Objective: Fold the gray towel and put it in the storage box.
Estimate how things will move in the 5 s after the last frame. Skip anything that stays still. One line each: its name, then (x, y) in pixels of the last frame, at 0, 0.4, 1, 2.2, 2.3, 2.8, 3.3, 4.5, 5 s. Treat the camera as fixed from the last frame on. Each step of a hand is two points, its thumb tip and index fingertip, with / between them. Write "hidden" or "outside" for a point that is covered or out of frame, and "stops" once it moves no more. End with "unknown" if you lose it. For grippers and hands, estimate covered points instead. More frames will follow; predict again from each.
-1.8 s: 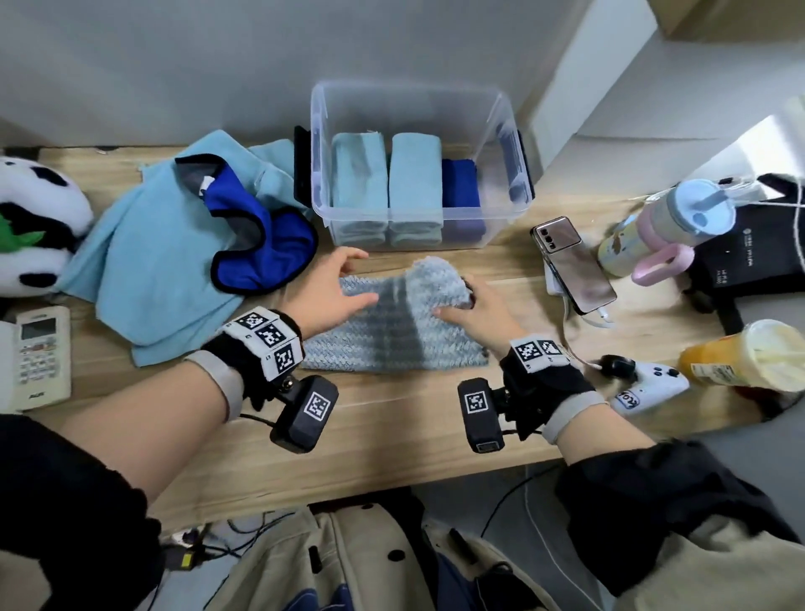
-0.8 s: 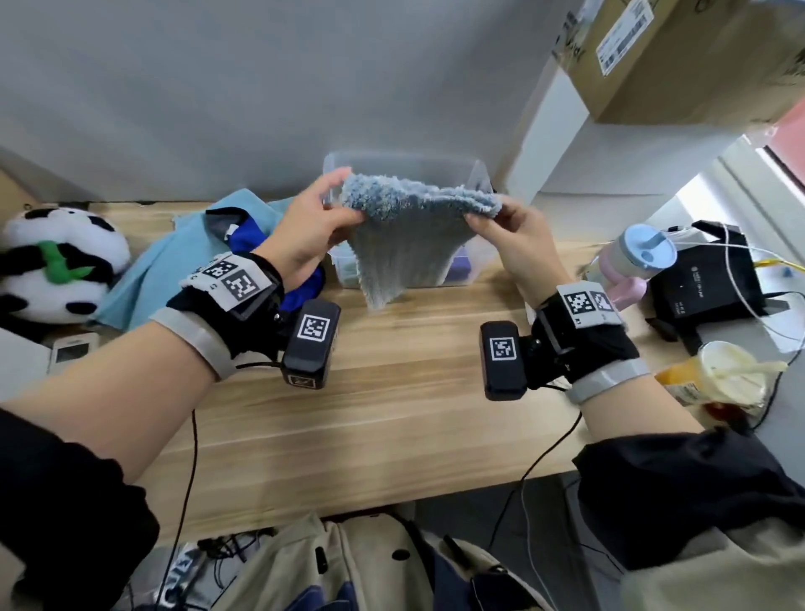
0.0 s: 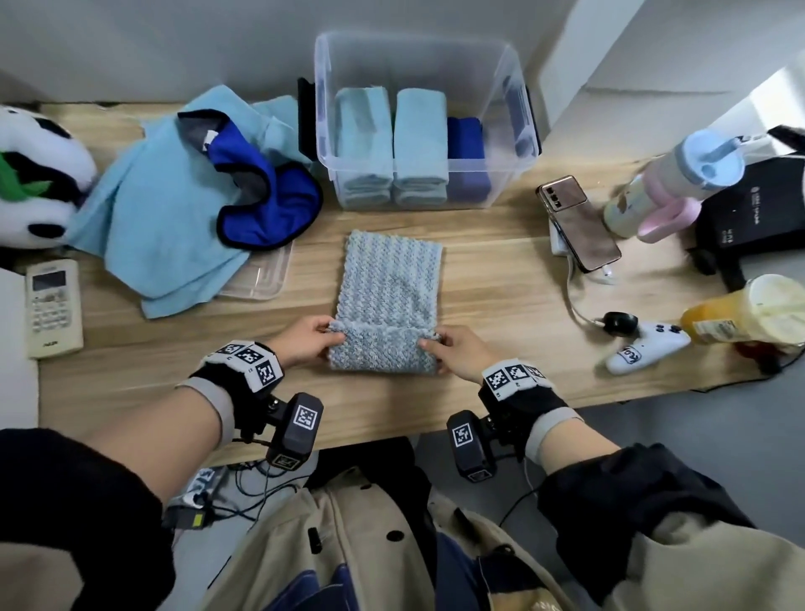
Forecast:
gray knitted towel: (389, 302) (389, 302) (385, 298) (388, 284) (388, 286) (378, 300) (364, 299) (492, 102) (472, 116)
left hand: (343, 339)/(347, 334) (353, 338)/(346, 324) (350, 337)/(346, 330) (356, 306)/(341, 285) (357, 304)/(338, 285) (352, 311)/(344, 316) (316, 323)/(322, 334) (335, 112)/(346, 102) (333, 127)/(317, 87)
right hand: (418, 341)/(420, 342) (420, 331)/(431, 318) (401, 371)/(392, 333) (417, 301)/(431, 309) (418, 302)/(439, 296) (392, 333)/(373, 305) (377, 288)/(384, 270) (498, 101)/(496, 105) (492, 121)/(493, 108)

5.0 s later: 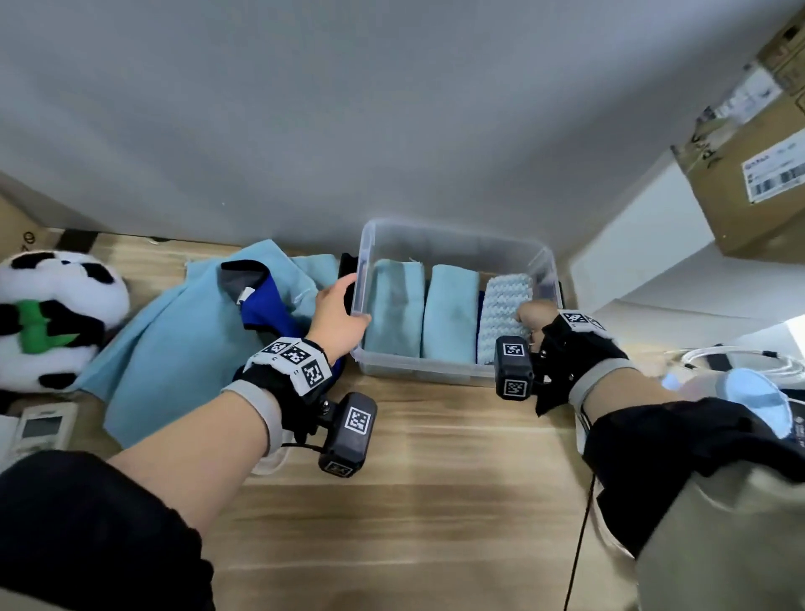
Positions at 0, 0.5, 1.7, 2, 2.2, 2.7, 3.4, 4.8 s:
gray and blue towel with black trim: (264, 302) (264, 302) (293, 329) (291, 331) (312, 321) (403, 367) (426, 408) (397, 489)
left hand: (367, 313)/(358, 272) (371, 313)/(359, 271) (254, 373)/(257, 358) (257, 353)/(253, 358) (302, 342)/(273, 355) (340, 327)/(367, 330) (415, 394)/(425, 412) (307, 521)/(313, 537)
right hand: (524, 312)/(526, 308) (520, 303)/(523, 295) (345, 416)/(331, 426) (354, 419)/(339, 427) (303, 418)/(330, 365) (430, 398)/(411, 383) (472, 451)/(477, 463) (480, 563)/(486, 594)

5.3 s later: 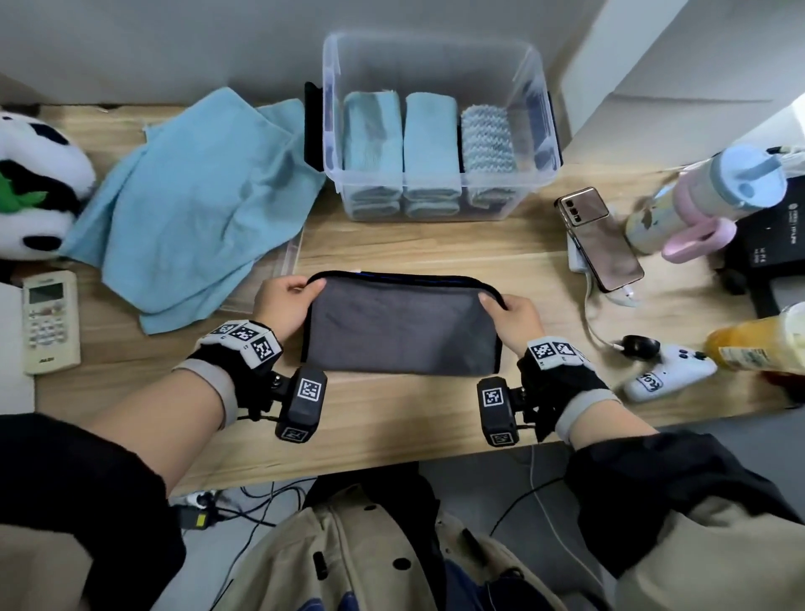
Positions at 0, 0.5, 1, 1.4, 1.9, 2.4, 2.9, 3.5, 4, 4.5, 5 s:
gray and blue towel with black trim: (402, 325) (400, 319) (398, 316) (391, 318) (423, 327) (465, 233) (415, 289) (409, 310) (408, 310) (405, 307) (405, 296)
left hand: (323, 279)/(315, 287) (327, 275)/(314, 277) (327, 278)/(329, 232) (324, 284)/(321, 254) (451, 303)/(456, 262) (441, 165)/(435, 148) (366, 330)/(379, 319) (361, 346)/(360, 346) (361, 337)/(358, 335) (358, 346)/(355, 343) (383, 367)/(379, 332)
right hand: (481, 295)/(493, 316) (475, 287)/(486, 313) (469, 312)/(482, 322) (460, 335)/(469, 327) (462, 292)/(467, 275) (523, 162)/(541, 149) (452, 328)/(445, 315) (438, 360)/(443, 360) (439, 349)/(458, 344) (412, 381)/(411, 355) (422, 330)/(422, 323)

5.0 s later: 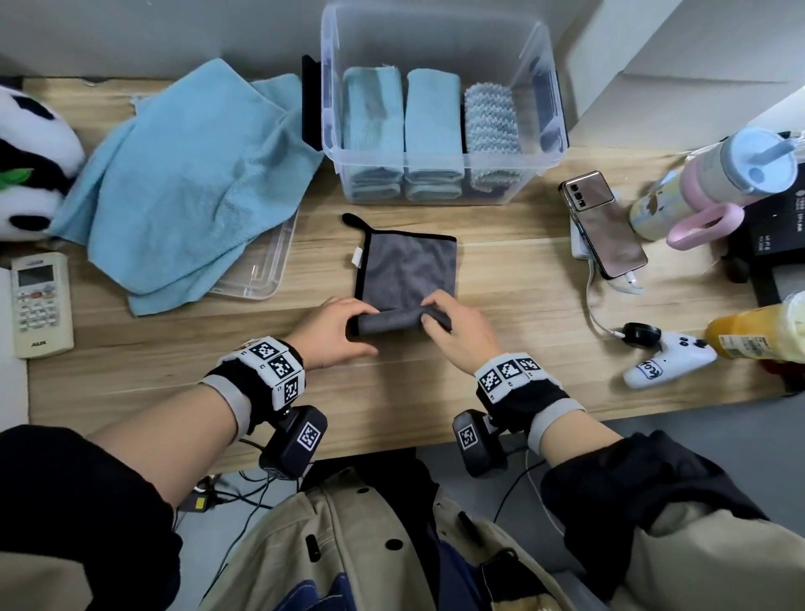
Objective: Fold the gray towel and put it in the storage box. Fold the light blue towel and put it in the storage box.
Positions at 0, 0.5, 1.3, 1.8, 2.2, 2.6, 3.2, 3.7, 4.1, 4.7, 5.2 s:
gray and blue towel with black trim: (405, 281) (410, 283) (402, 287) (389, 305) (426, 219) (510, 78) (493, 115) (498, 101) stops
light blue towel: (189, 185) (189, 185) (189, 185) (189, 185) (189, 185) (189, 185) (189, 185) (189, 185) (189, 185) (190, 175) (178, 170)
left hand: (382, 353)/(378, 317) (374, 291)/(361, 278) (329, 282)/(337, 296) (393, 319)/(374, 290) (425, 235)/(418, 195) (338, 93)/(343, 61) (330, 108)/(325, 70) (333, 116)/(331, 81) (262, 159)/(274, 139) (215, 280)/(195, 262) (200, 242)/(190, 250)
right hand: (423, 316)/(423, 309) (437, 305)/(452, 287) (425, 286)/(427, 276) (397, 312)/(399, 307) (434, 215)/(431, 202) (522, 70)/(522, 59) (508, 100)/(523, 90) (473, 127)/(487, 114) (409, 132)/(396, 139) (321, 266)/(321, 276) (317, 273)/(315, 284)

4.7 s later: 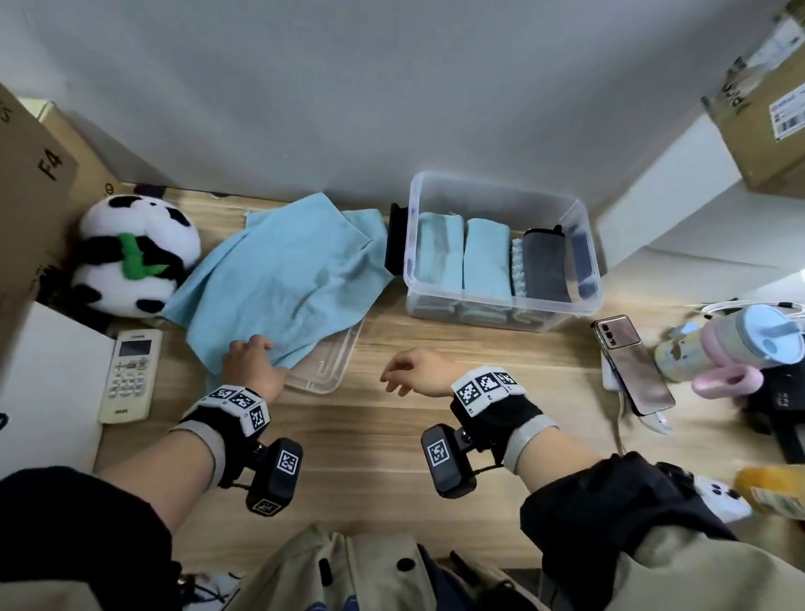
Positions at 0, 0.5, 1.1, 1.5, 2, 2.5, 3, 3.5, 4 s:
light blue towel: (366, 231) (366, 231) (372, 278) (412, 310) (493, 326) (490, 339) (442, 331) (442, 347) (471, 374)
light blue towel: (279, 277) (280, 276) (313, 341) (333, 331) (308, 259) (298, 284) stops
left hand: (285, 371)/(270, 352) (285, 339)/(275, 345) (356, 313)/(352, 306) (286, 276)/(287, 274) (238, 207)/(228, 200) (468, 371)/(486, 350) (467, 327)/(465, 327) (493, 361)/(468, 347) (422, 390)/(414, 398)
right hand: (387, 375)/(383, 382) (382, 380)/(377, 389) (366, 314)/(363, 324) (429, 294)/(420, 295) (531, 290)/(531, 292) (541, 309)/(545, 318) (451, 411)/(488, 314) (552, 331)/(535, 335) (618, 324)/(611, 334)

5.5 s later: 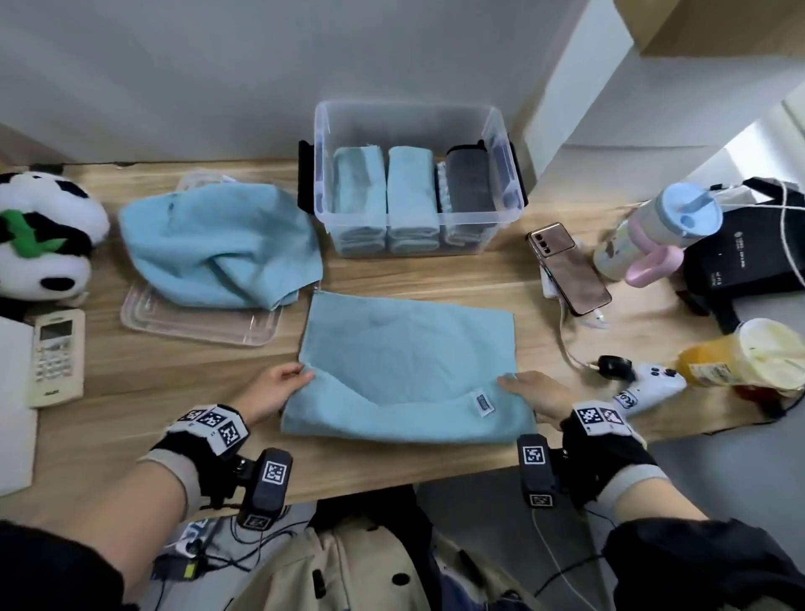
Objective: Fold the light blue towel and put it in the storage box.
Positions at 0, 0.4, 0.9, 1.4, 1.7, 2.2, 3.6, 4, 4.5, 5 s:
light blue towel: (406, 369) (411, 355) (410, 351) (410, 349) (411, 350) (412, 351) (447, 230) (426, 234) (394, 350) (394, 353)
left hand: (311, 375)/(317, 377) (314, 303)/(314, 303) (314, 294)/(318, 304) (318, 293)/(314, 297) (313, 306)/(305, 301) (406, 316)/(405, 273) (387, 137)/(358, 125) (367, 233)/(336, 214) (351, 414)/(351, 410) (361, 410)/(356, 400)
right hand: (495, 379)/(492, 394) (517, 331)/(509, 336) (514, 312)/(509, 321) (510, 315)/(514, 322) (493, 342)/(508, 358) (457, 336)/(467, 328) (556, 169)/(542, 149) (515, 223)/(501, 218) (436, 408)/(434, 409) (434, 402)/(426, 395)

